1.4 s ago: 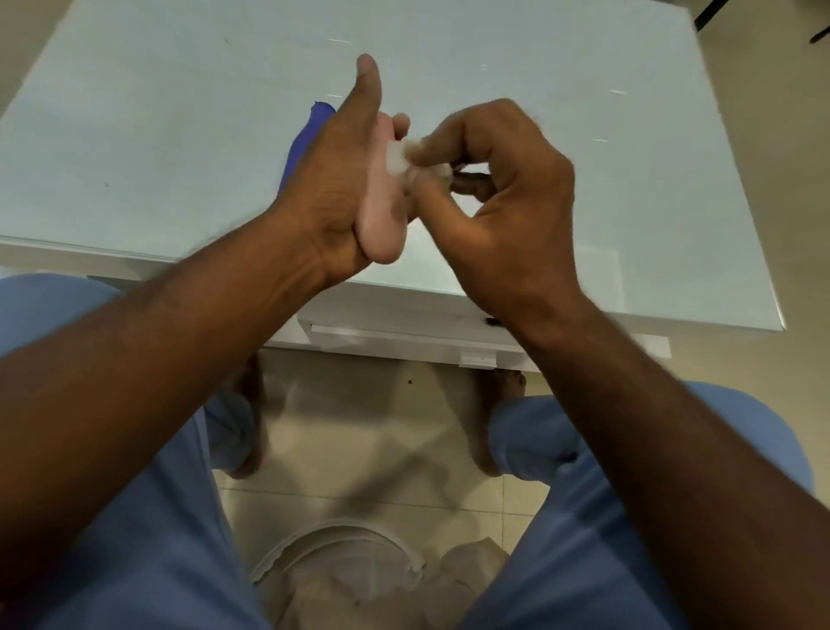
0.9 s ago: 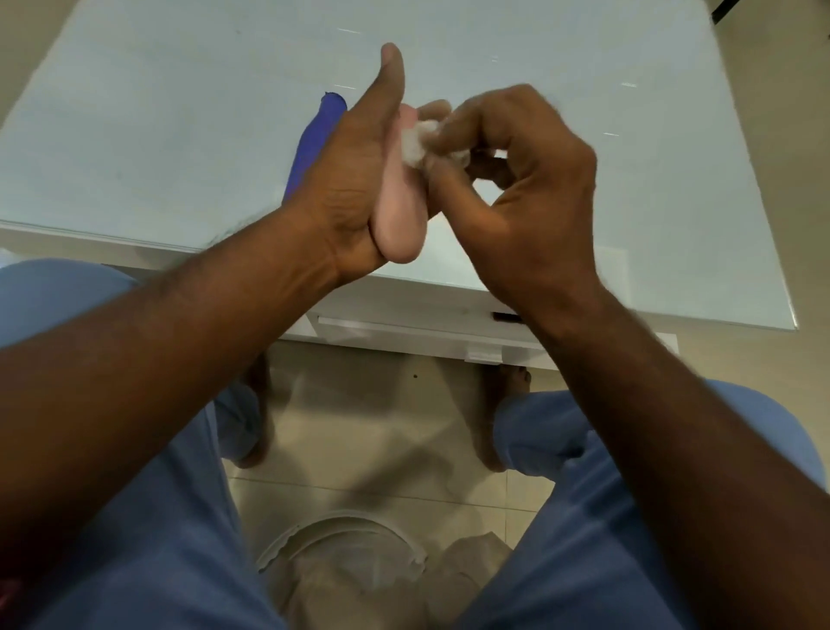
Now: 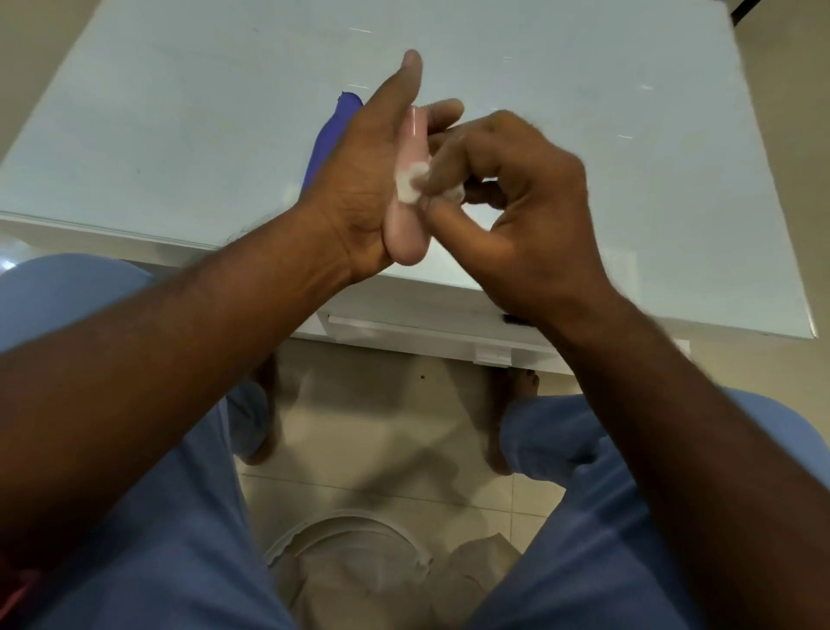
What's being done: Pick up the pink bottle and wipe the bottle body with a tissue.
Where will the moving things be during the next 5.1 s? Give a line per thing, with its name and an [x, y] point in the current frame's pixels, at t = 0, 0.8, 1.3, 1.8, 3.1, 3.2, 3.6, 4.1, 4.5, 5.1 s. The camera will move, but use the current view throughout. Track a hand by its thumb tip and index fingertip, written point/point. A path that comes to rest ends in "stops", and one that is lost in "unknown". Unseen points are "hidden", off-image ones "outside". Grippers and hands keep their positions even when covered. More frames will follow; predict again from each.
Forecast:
pink bottle: [407, 195] [400, 148] [486, 139] [470, 157] [463, 128] [449, 146] [449, 115] [454, 171] [471, 204] [479, 194]
crumpled white tissue: [423, 184] [455, 217] [587, 116] [534, 128] [532, 110] [479, 117] [503, 118] [498, 169] [497, 192] [510, 206]
left hand: [414, 80]/[458, 134] [385, 60]/[414, 71] [452, 130]/[454, 119] [452, 173]/[436, 157] [430, 110]/[436, 138] [427, 108]/[438, 151] [404, 82]/[433, 144] [452, 184]/[428, 169] [480, 204]/[447, 177] [478, 214]/[447, 168]
right hand: [438, 194]/[439, 190] [439, 183]/[440, 199] [557, 119]/[578, 108] [530, 133]/[535, 107] [523, 118]/[522, 82] [479, 135]/[479, 86] [506, 126]/[515, 98] [497, 166]/[499, 135] [497, 214]/[494, 192] [482, 254]/[500, 191]

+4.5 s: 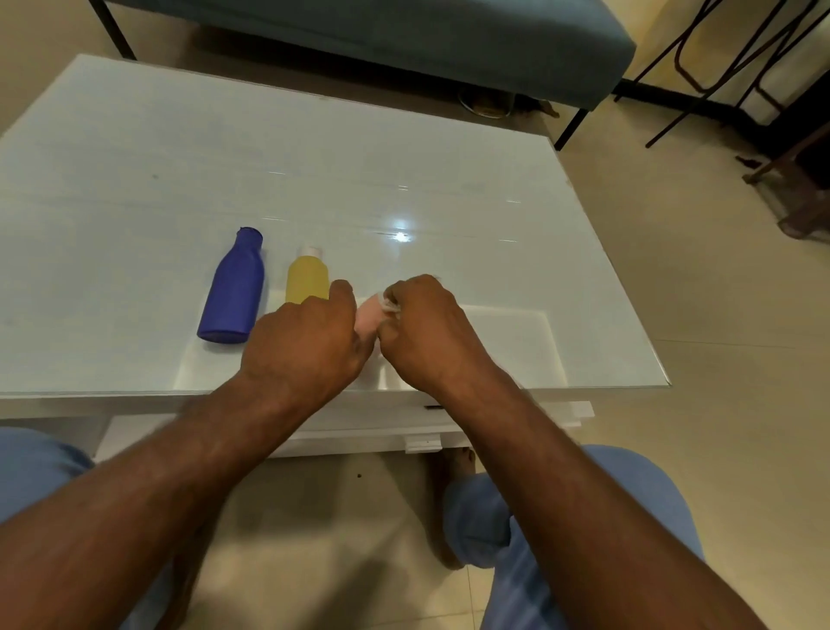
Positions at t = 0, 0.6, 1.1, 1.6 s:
crumpled white tissue: [390, 304] [404, 313] [415, 321] hidden
left hand: [375, 318]/[344, 296] [377, 324]/[343, 287] [339, 320]/[312, 264] [333, 302]/[297, 226]
right hand: [392, 324]/[388, 303] [387, 358]/[396, 299] [417, 353]/[432, 283] [343, 332]/[386, 241]

